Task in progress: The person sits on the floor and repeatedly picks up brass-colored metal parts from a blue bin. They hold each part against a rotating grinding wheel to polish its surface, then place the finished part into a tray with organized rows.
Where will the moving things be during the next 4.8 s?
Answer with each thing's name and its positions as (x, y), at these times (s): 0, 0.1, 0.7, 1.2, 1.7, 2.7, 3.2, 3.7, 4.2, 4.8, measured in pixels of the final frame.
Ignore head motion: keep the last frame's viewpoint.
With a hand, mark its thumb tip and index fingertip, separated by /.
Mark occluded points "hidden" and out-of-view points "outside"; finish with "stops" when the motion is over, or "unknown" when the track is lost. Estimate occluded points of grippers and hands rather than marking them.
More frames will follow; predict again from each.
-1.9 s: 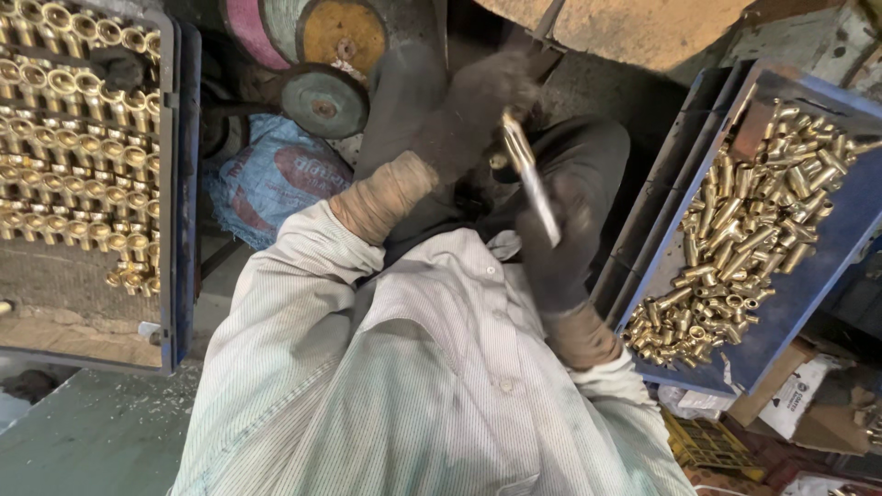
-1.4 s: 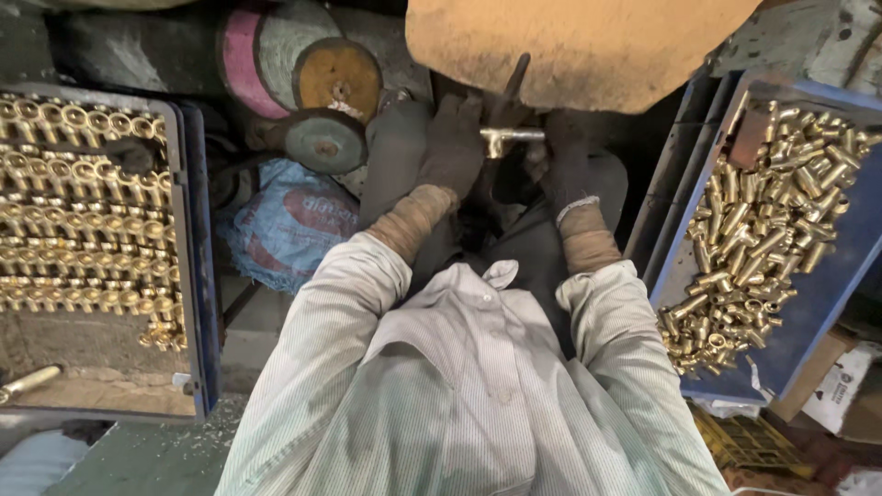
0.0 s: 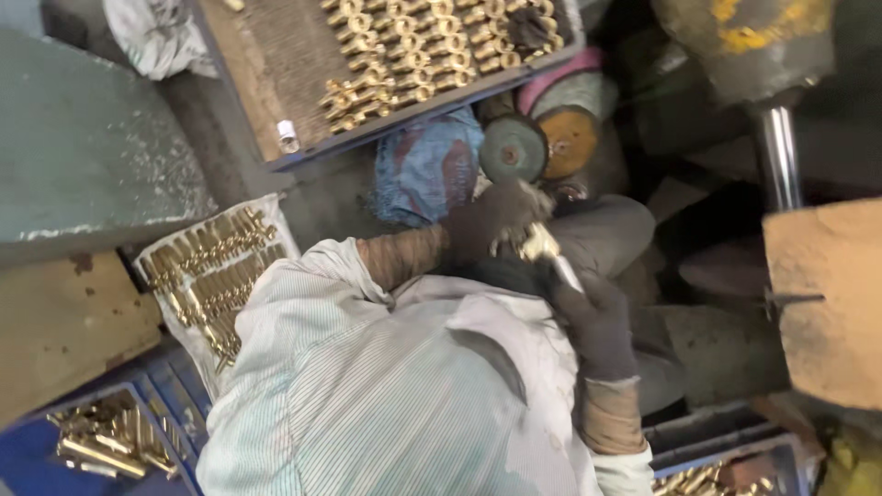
brass tee fitting: (537, 244) (508, 198) (320, 81) (314, 77) (317, 65) hidden hidden hidden hidden hidden
steel holding rod: (566, 273) (591, 277) (589, 284) (574, 280) (577, 275) outside (700, 412) (710, 427) (736, 469) (714, 389)
small dirty rag: (515, 234) (481, 206) hidden hidden hidden (645, 171) (674, 217) (687, 228) (704, 243) (698, 351)
left hand: (531, 237)/(554, 209) (502, 198)/(517, 168) (306, 111)/(300, 83) (298, 59)/(289, 69) (294, 46)/(284, 53) (647, 175)/(641, 170) (680, 220)/(676, 220) (696, 234)/(683, 229) (714, 250)/(719, 239) (741, 347)/(730, 346)
right hand: (567, 289)/(563, 284) (588, 296)/(580, 289) (588, 294)/(575, 292) (571, 292)/(558, 289) (577, 285)/(559, 281) outside (688, 411)/(708, 414) (699, 418)/(710, 426) (735, 450)/(733, 453) (711, 380)/(705, 371)

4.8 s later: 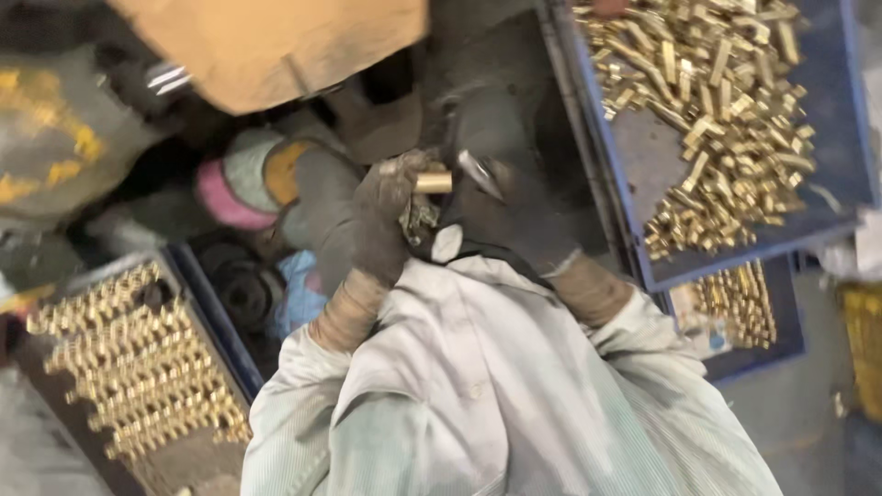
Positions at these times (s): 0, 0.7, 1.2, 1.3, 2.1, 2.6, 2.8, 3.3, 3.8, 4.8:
brass tee fitting: (433, 182) (413, 208) (381, 209) (375, 204) (403, 130) (393, 137) (397, 135) (357, 169) (391, 170) (391, 151)
steel holding rod: (478, 174) (448, 206) (431, 208) (423, 203) (441, 116) (442, 114) (443, 115) (401, 160) (436, 156) (421, 137)
reddish-brown polishing compound bar: (608, 6) (608, 6) outside outside (405, 157) (404, 158) (410, 151) (572, 18) outside outside
small dirty rag: (419, 215) (391, 238) (361, 228) (354, 224) (393, 162) (392, 166) (395, 164) (340, 194) (374, 201) hidden
left hand: (404, 180)/(420, 166) (396, 219)/(399, 196) (347, 211)/(368, 197) (342, 208)/(364, 191) (385, 149)/(385, 136) (382, 141)/(384, 129) (382, 146)/(380, 130) (310, 164)/(335, 168) (357, 177)/(365, 166) (350, 137)/(351, 130)
right hand: (462, 185)/(460, 181) (439, 221)/(427, 197) (548, 27)/(564, 3) (584, 1)/outside (419, 150)/(403, 150) (415, 143)/(398, 152) (417, 138)/(401, 142) (585, 9)/outside (477, 123)/(474, 117) (432, 138)/(430, 128)

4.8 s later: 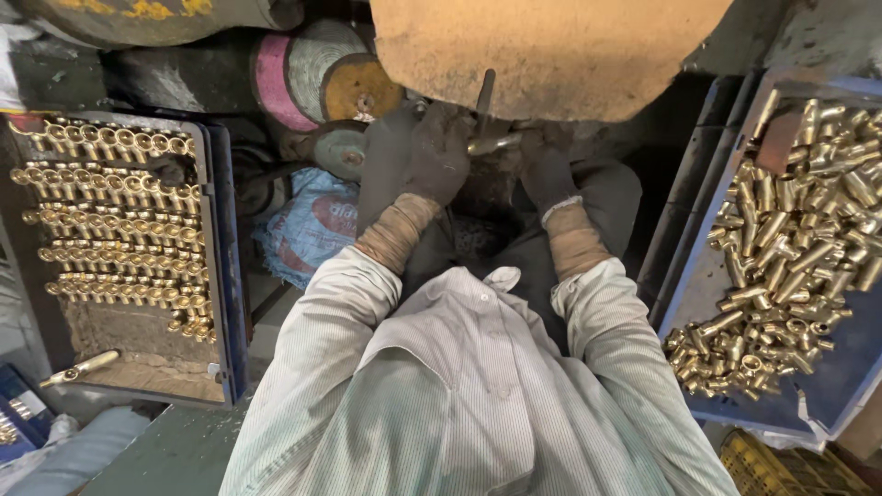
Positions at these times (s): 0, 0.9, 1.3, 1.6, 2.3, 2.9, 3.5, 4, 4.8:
steel holding rod: (509, 139) (509, 134) (500, 137) (496, 144) (534, 138) (519, 134) (505, 130) (518, 137) (535, 194)
left hand: (461, 123)/(464, 114) (446, 127)/(449, 119) (451, 125)/(453, 116) (448, 132)/(452, 129) (451, 120)/(454, 114) (464, 131)/(465, 121) (451, 113)/(450, 113) (465, 130)/(470, 118) (455, 132)/(458, 119)
right hand: (518, 146)/(522, 136) (530, 141)/(525, 117) (514, 150)/(510, 133) (514, 156)/(511, 147) (542, 139)/(545, 126) (513, 167)/(517, 147) (522, 136)/(525, 117) (538, 147)/(535, 128) (513, 148)/(514, 131)

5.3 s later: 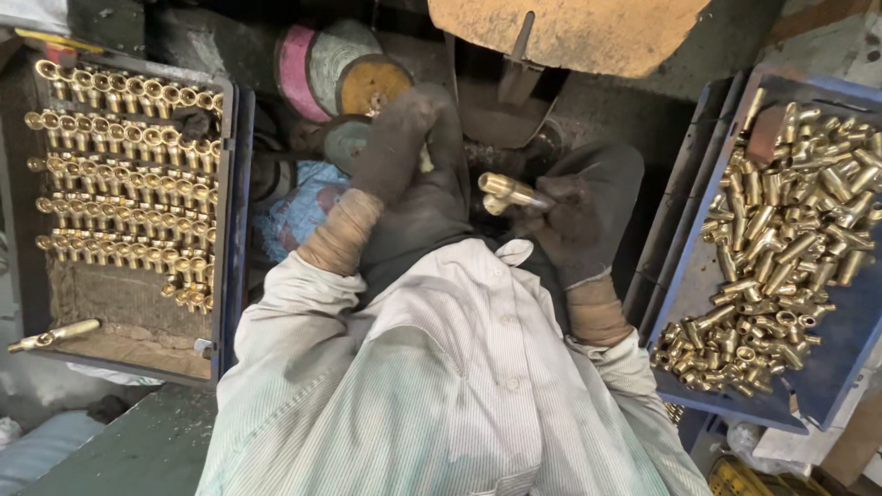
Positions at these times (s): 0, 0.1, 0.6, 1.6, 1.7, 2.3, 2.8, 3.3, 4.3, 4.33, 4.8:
brass tee fitting: (498, 190) (505, 190) (496, 149) (501, 119) (503, 120) (507, 130) (495, 114) (495, 121) (496, 118) (495, 120) (496, 129)
steel holding rod: (532, 200) (538, 201) (541, 175) (528, 123) (529, 122) (545, 134) (509, 117) (514, 123) (517, 118) (514, 120) (518, 130)
small dirty rag: (423, 158) (432, 159) (472, 160) (501, 146) (500, 144) (497, 136) (492, 137) (492, 142) stops
left hand: (432, 125)/(434, 109) (425, 147)/(412, 116) (463, 132)/(480, 124) (488, 100)/(503, 108) (488, 96)/(504, 109) (485, 89)/(497, 97) (482, 88)/(497, 101) (480, 98)/(493, 109) stops
right hand: (548, 208)/(547, 191) (539, 215)/(546, 192) (542, 178)/(553, 159) (527, 132)/(543, 120) (525, 134)/(542, 119) (554, 153)/(539, 133) (521, 124)/(523, 117) (514, 131)/(512, 118) (519, 131)/(521, 120) (518, 129)/(521, 121) (524, 147)/(517, 136)

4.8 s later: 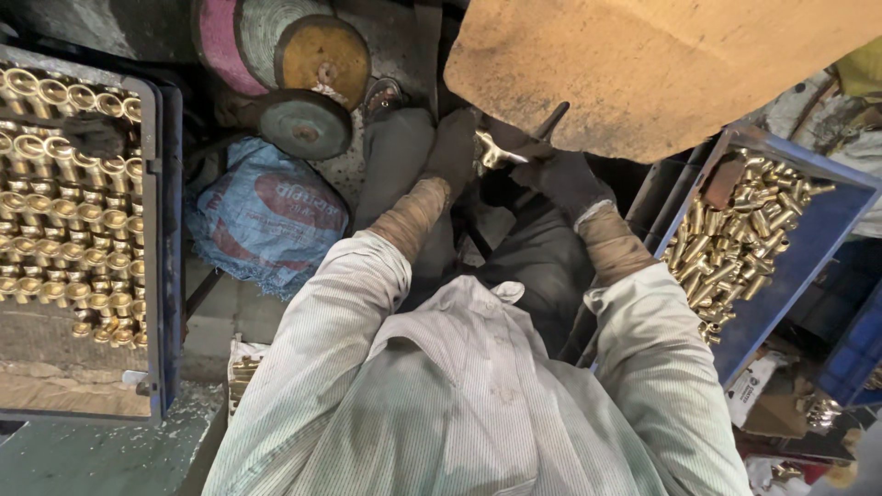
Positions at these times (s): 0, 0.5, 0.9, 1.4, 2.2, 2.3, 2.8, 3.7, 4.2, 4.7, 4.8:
brass tee fitting: (491, 150) (494, 146) (492, 142) (495, 151) (489, 139) (489, 131) (507, 265) (508, 235) (479, 137) (480, 151) (481, 149)
steel holding rod: (515, 158) (529, 165) (516, 163) (517, 158) (514, 142) (512, 137) (501, 325) (517, 286) (501, 163) stops
left hand: (470, 112)/(482, 121) (477, 106)/(483, 114) (473, 106)/(480, 102) (479, 110)/(492, 118) (478, 101)/(476, 93) (474, 101)/(476, 97) (522, 228)/(528, 225) (513, 199)/(524, 203) (464, 103)/(468, 109) (469, 103)/(477, 119) (469, 103)/(477, 119)
right hand: (520, 177)/(514, 164) (524, 172)/(526, 162) (519, 175)/(525, 164) (518, 180)/(510, 153) (528, 157)/(528, 156) (517, 158)/(522, 161) (487, 361)/(479, 315) (503, 299)/(508, 281) (503, 174)/(513, 169) (504, 175)/(502, 160) (506, 172)/(504, 164)

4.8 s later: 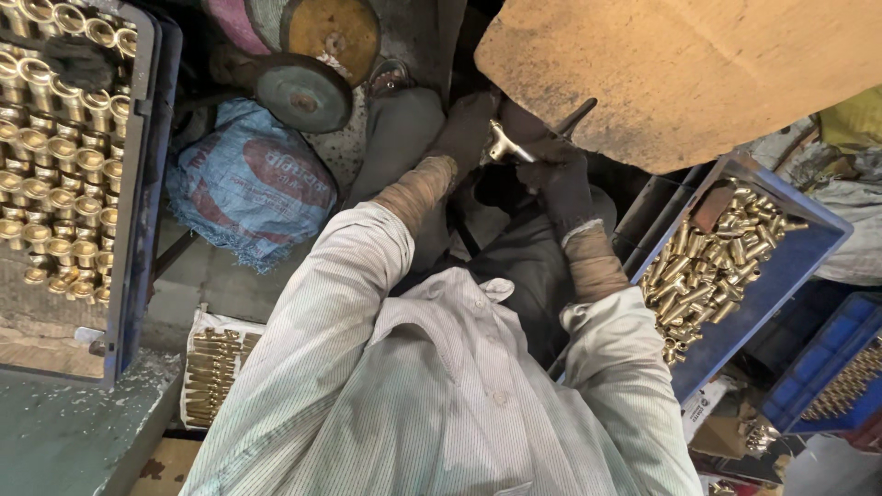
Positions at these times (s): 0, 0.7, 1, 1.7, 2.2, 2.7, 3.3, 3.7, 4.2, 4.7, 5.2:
brass tee fitting: (499, 142) (506, 160) (517, 167) (483, 144) (478, 148) (463, 147) (505, 146) (517, 154) (505, 146) stops
steel holding rod: (524, 156) (544, 193) (544, 178) (504, 144) (498, 142) (511, 143) (529, 145) (562, 191) (543, 170) stops
left hand: (493, 94)/(498, 111) (498, 120)/(502, 113) (495, 151)/(497, 142) (480, 127)/(478, 119) (466, 121)/(459, 106) (450, 138)/(454, 112) (491, 136)/(497, 109) (503, 104)/(508, 111) (487, 106)/(493, 115) (484, 109)/(488, 115) (496, 109)/(502, 121)
right hand: (523, 167)/(522, 159) (539, 205)/(545, 183) (543, 191)/(539, 177) (522, 138)/(522, 140) (502, 149)/(503, 145) (478, 166)/(485, 149) (530, 161)/(537, 136) (565, 197)/(575, 192) (555, 177)/(550, 164) (563, 173)/(554, 172) (579, 163)/(567, 174)

